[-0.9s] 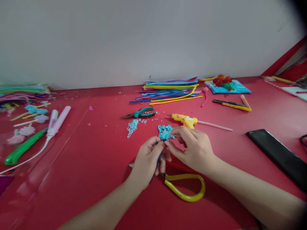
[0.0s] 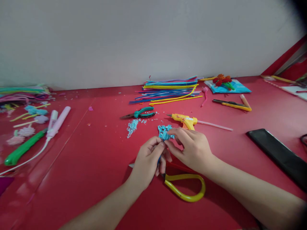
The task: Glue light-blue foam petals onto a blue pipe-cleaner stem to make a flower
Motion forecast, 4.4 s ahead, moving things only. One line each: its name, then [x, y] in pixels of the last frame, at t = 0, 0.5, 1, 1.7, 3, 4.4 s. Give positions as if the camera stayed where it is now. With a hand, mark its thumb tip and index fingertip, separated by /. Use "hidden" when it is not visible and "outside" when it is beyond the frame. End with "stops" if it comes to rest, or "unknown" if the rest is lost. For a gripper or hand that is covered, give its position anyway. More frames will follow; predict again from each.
light-blue flower on blue pipe-cleaner stem: [163, 141] [163, 141] [164, 141] [161, 137] [154, 132] [149, 133]
yellow hot glue gun: [186, 121] [186, 121] [186, 121] [186, 121] [184, 122] [187, 140]
left hand: [165, 142]/[165, 150] [166, 143]/[166, 151] [166, 143]/[166, 151] [161, 140]/[165, 143] [154, 133]/[156, 137] [151, 133]/[151, 139]
right hand: [169, 142]/[169, 137] [170, 142]/[169, 137] [170, 142]/[169, 137] [178, 129]/[179, 135] [186, 131]/[193, 132] [178, 150]/[182, 155]

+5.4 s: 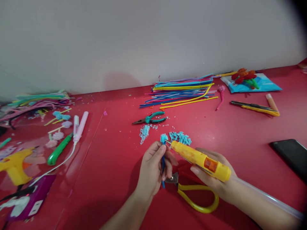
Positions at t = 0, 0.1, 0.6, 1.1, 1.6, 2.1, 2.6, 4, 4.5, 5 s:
light-blue flower on blue pipe-cleaner stem: [164, 146] [164, 146] [163, 145] [160, 145] [169, 150] [177, 156] [181, 158] [173, 153] [176, 154] [176, 155]
yellow hot glue gun: [202, 161] [201, 161] [200, 161] [209, 153] [212, 128] [214, 128] stops
left hand: [165, 146]/[165, 154] [165, 146]/[165, 154] [164, 145]/[165, 152] [161, 143]/[164, 150] [170, 149]/[175, 155] [178, 156]/[182, 163] [182, 159]/[183, 167] [175, 153]/[178, 158] [177, 154]/[180, 160] [178, 155]/[181, 161]
right hand: [190, 166]/[198, 171] [190, 167]/[198, 171] [189, 166]/[201, 173] [197, 158]/[197, 158] [207, 127]/[208, 138] [200, 148]/[195, 141] [191, 158]/[187, 149] [187, 140]/[184, 142] [193, 143]/[189, 144] [190, 145]/[186, 141]

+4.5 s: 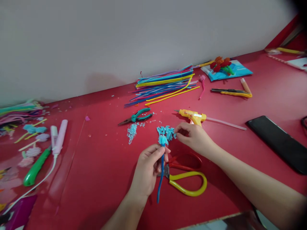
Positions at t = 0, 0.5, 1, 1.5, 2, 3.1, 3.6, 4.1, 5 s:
light-blue flower on blue pipe-cleaner stem: [163, 149] [163, 149] [166, 151] [169, 153] [167, 153] [168, 153] [167, 152] [168, 152] [164, 151]
light-blue foam petal: [175, 135] [174, 136] [172, 145] [172, 147] hidden hidden hidden hidden hidden
left hand: [164, 149]/[167, 154] [165, 149]/[168, 154] [168, 150]/[171, 155] [170, 152]/[173, 158] [168, 151]/[169, 158] [168, 151]/[170, 158] [168, 151]/[169, 158] [168, 152]/[170, 158] [164, 150]/[167, 161]
right hand: [179, 135]/[175, 136] [176, 137]/[171, 134] [175, 142]/[175, 144] [176, 143]/[176, 145] [174, 149]/[169, 143] [174, 149]/[169, 144] [176, 150]/[171, 144] [176, 149]/[174, 150] [178, 149]/[179, 149]

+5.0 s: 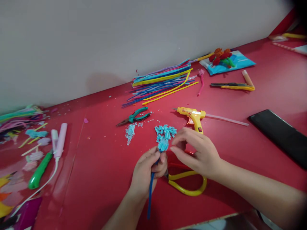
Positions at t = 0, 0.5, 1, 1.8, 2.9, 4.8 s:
light-blue flower on blue pipe-cleaner stem: [161, 152] [161, 154] [166, 156] [166, 154] [164, 153] [154, 145]
yellow hot glue gun: [193, 115] [193, 115] [193, 115] [193, 115] [193, 115] [197, 134]
left hand: [161, 151]/[164, 163] [154, 148]/[162, 162] [166, 154]/[170, 163] [168, 155]/[172, 164] [165, 153]/[169, 163] [155, 151]/[157, 160]
right hand: [174, 150]/[175, 150] [176, 156]/[175, 156] [174, 155]/[167, 147] [172, 155]/[167, 148] [172, 154]/[167, 147] [181, 149]/[180, 145]

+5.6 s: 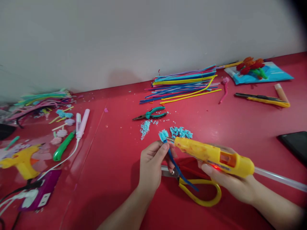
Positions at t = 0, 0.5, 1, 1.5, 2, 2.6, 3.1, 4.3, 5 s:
light-blue flower on blue pipe-cleaner stem: [167, 144] [167, 144] [167, 144] [167, 144] [163, 142] [170, 144] [171, 147] [183, 153] [187, 157]
yellow hot glue gun: [213, 157] [212, 158] [211, 158] [211, 160] [223, 146] [210, 121] [210, 126] stops
light-blue foam petal: hidden hidden hidden hidden hidden hidden hidden [188, 148] [191, 155]
left hand: [167, 144]/[172, 149] [167, 145]/[171, 151] [167, 145]/[171, 151] [167, 145]/[171, 151] [163, 140]/[168, 143] [171, 143]/[175, 149] [173, 144]/[177, 149] [186, 155]/[190, 158] [187, 157]/[187, 168]
right hand: [201, 165]/[202, 170] [199, 165]/[205, 173] [198, 164]/[207, 174] [197, 164]/[207, 173] [207, 151]/[203, 154] [205, 126]/[214, 136] [188, 141]/[184, 140] [190, 149]/[190, 152] [197, 152]/[196, 156]

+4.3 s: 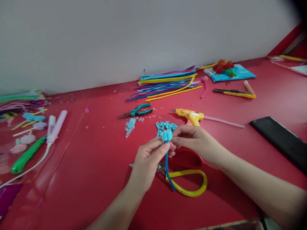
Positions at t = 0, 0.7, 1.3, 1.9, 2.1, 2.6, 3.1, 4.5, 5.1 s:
light-blue flower on blue pipe-cleaner stem: [167, 144] [170, 147] [168, 146] [168, 145] [168, 145] [169, 146] [169, 145] [151, 137] [151, 136]
yellow hot glue gun: [191, 116] [191, 116] [191, 116] [191, 116] [191, 116] [191, 116] [191, 116] [193, 121] [191, 139]
left hand: [169, 145]/[174, 148] [171, 148]/[171, 159] [169, 148]/[169, 157] [169, 148]/[170, 156] [169, 149]/[170, 158] [169, 149]/[167, 159] [170, 148]/[171, 158] [152, 135]/[155, 137] [151, 134]/[157, 138]
right hand: [173, 139]/[174, 142] [179, 139]/[178, 144] [176, 146]/[173, 139] [178, 147]/[176, 140] [177, 147]/[174, 140] [176, 146]/[172, 139] [177, 147]/[172, 138] [186, 134]/[183, 139] [181, 151]/[182, 152]

